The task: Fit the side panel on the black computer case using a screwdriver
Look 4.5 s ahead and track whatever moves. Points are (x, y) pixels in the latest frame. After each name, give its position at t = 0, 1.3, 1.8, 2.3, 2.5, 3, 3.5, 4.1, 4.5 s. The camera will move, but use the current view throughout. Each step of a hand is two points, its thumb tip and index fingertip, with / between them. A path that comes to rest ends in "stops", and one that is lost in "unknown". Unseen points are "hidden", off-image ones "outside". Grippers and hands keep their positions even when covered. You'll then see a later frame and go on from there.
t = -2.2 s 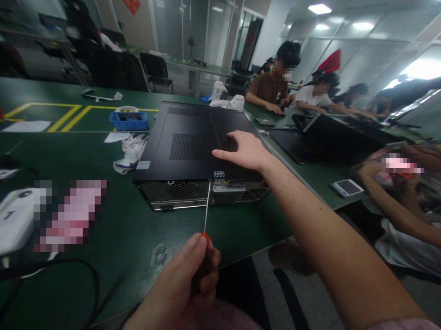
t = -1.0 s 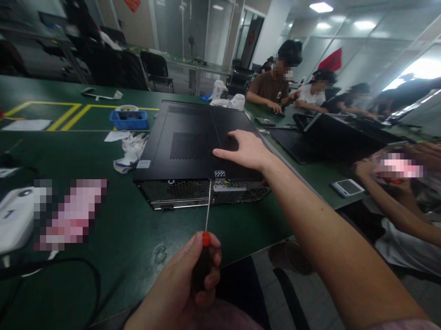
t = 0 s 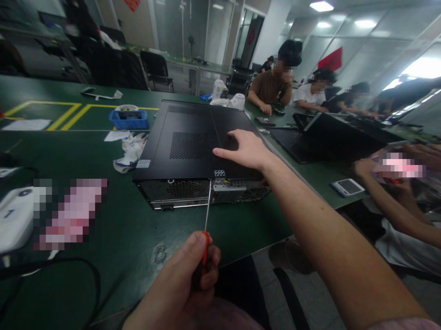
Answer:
left hand: (206, 231)/(214, 246) (205, 230)/(215, 249) (204, 230)/(214, 247) (203, 229)/(214, 249) (204, 231)/(214, 253) (204, 230)/(217, 248) (210, 237)/(216, 249) (209, 236)/(219, 247) (214, 239)/(218, 252)

